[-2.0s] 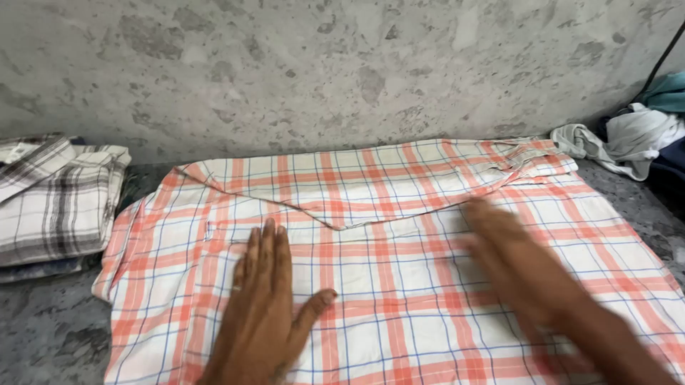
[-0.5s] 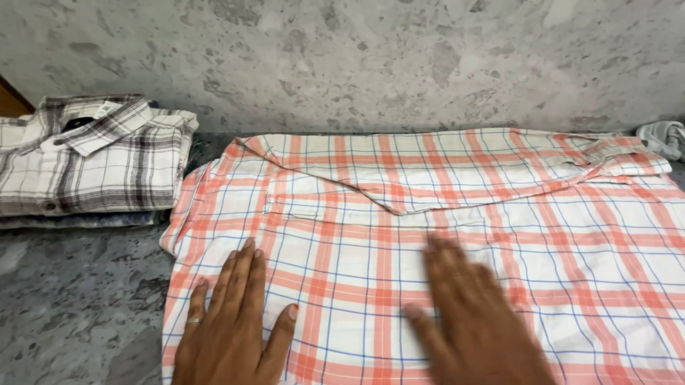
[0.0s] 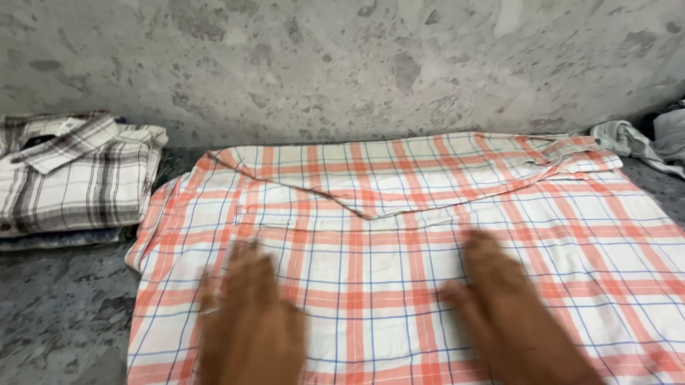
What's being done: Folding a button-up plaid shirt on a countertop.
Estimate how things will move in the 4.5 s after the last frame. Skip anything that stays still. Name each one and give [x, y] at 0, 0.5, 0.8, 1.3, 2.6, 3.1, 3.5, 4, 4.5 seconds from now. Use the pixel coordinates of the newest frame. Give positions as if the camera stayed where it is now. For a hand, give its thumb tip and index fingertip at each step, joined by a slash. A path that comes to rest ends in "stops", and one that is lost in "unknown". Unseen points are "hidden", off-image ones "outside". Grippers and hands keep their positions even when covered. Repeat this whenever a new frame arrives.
orange and white plaid shirt: [401, 273] [401, 273] [401, 273] [401, 273] [401, 273] [401, 273] [401, 273] [402, 255] [397, 255]
left hand: [272, 307]/[248, 253] [366, 288]/[347, 235] [373, 284]/[347, 231] [388, 288]/[359, 232] outside/[432, 318] unknown
right hand: [445, 286]/[446, 244] [436, 280]/[447, 230] [540, 271]/[551, 226] [642, 263]/[662, 230] [631, 384]/[602, 333] outside/[649, 364] outside outside outside

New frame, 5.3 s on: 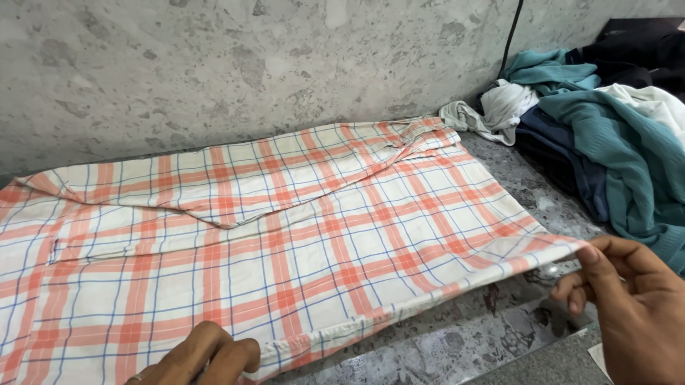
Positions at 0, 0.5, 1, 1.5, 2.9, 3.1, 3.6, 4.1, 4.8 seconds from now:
orange and white plaid shirt: [268, 255] [261, 260] [263, 256] [259, 247] [239, 231] [239, 231] [231, 242] [229, 235] [236, 234]
right hand: [594, 249]/[586, 248] [557, 255]/[588, 216] [561, 252]/[564, 233] [503, 211]/[496, 213] [364, 207]/[374, 208] [232, 273]/[245, 288] [140, 294]/[149, 314] [137, 282]/[145, 309] [163, 255]/[165, 282]

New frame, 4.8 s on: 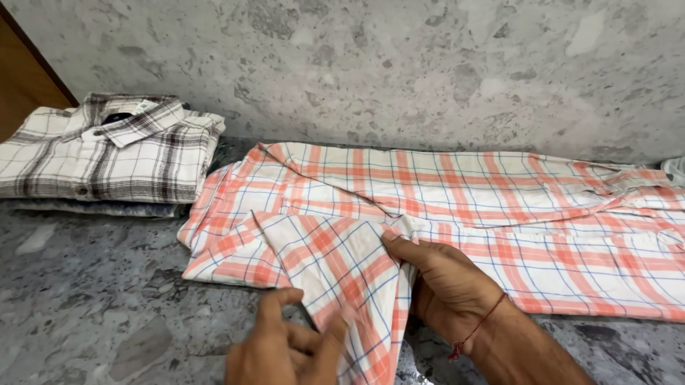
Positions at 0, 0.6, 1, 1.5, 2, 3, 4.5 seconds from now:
orange and white plaid shirt: [433, 229] [433, 231] [434, 229] [430, 228] [433, 225] [440, 230] [421, 237]
left hand: [332, 314]/[291, 298] [324, 308]/[282, 280] [305, 276]/[293, 239] [318, 239]/[276, 211] [391, 266]/[421, 252] [423, 242]/[423, 226] [395, 196]/[389, 202]
right hand: [384, 227]/[369, 250] [393, 248]/[385, 251] [411, 276]/[414, 253] [408, 200]/[427, 186] [462, 347]/[462, 354] unknown

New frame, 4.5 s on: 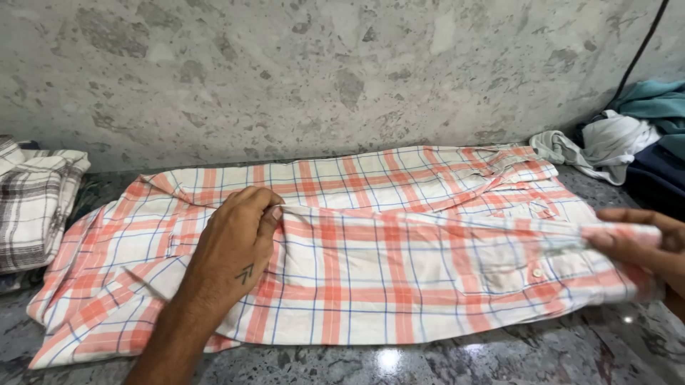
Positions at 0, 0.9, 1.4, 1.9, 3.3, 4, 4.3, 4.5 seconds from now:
left hand: [281, 211]/[278, 218] [269, 214]/[256, 197] [130, 309]/[166, 269] [114, 297]/[124, 281] [184, 319]/[209, 282] [145, 328]/[165, 290] [147, 337]/[166, 290] [132, 333]/[151, 297]
right hand: [625, 227]/[627, 213] [537, 214]/[574, 198] [362, 186]/[362, 181] [288, 192]/[297, 202] [526, 285]/[508, 262] [575, 248]/[559, 231] [525, 241]/[511, 218] [346, 207]/[347, 199]

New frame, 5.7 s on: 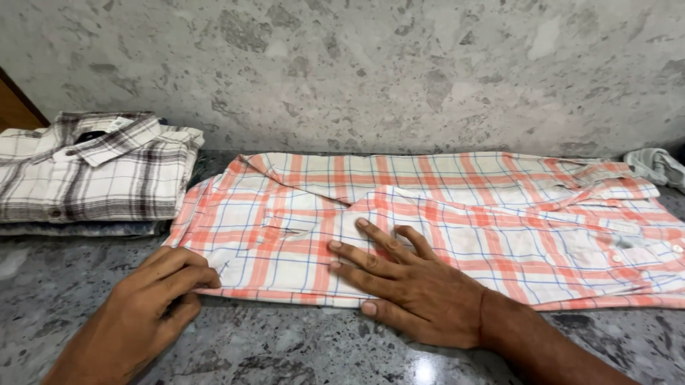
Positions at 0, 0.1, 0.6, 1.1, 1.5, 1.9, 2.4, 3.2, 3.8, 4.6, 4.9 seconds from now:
left hand: [203, 303]/[213, 284] [201, 307]/[212, 288] [336, 258]/[348, 245] [344, 277]/[327, 215] [428, 256]/[410, 204] [423, 272]/[402, 208] [435, 264]/[420, 208] [401, 260]/[377, 207] [436, 293]/[419, 226] [505, 278]/[497, 217] [499, 283]/[483, 218]
right hand: [365, 309]/[333, 263] [367, 311]/[333, 268] [372, 253]/[358, 217] [411, 232]/[421, 184] [423, 243]/[427, 199] [588, 232]/[602, 189] [576, 229]/[592, 188] [617, 251]/[622, 207] [433, 268]/[439, 220] [513, 255]/[515, 212] [545, 254]/[549, 209]

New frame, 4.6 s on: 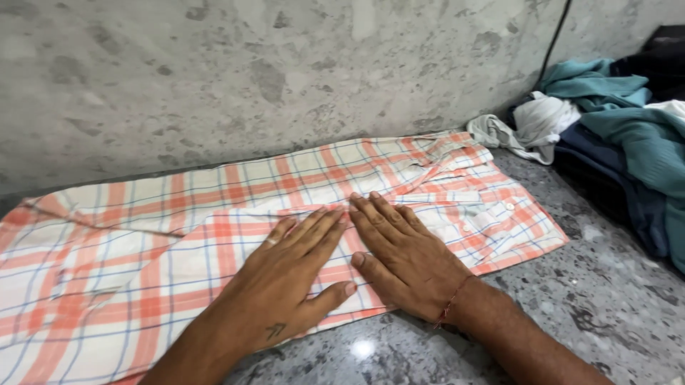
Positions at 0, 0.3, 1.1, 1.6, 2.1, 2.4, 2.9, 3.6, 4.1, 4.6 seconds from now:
orange and white plaid shirt: [268, 248] [268, 248] [268, 248] [268, 248] [268, 248] [268, 248] [268, 248] [268, 248] [269, 263] [259, 282]
left hand: [353, 287]/[339, 219] [348, 294]/[327, 222] [181, 341]/[169, 251] [209, 351]/[187, 249] [302, 348]/[333, 301] [298, 335]/[302, 261] [313, 271]/[299, 230] [341, 295]/[321, 224] [330, 338]/[319, 247] unknown
right hand: [359, 257]/[358, 206] [392, 244]/[392, 194] [398, 251]/[398, 198] [399, 251]/[398, 195] [385, 267]/[396, 196] [322, 304]/[326, 233] [405, 253]/[388, 222] [444, 215]/[456, 171] [447, 239]/[455, 190] [454, 254]/[455, 200]

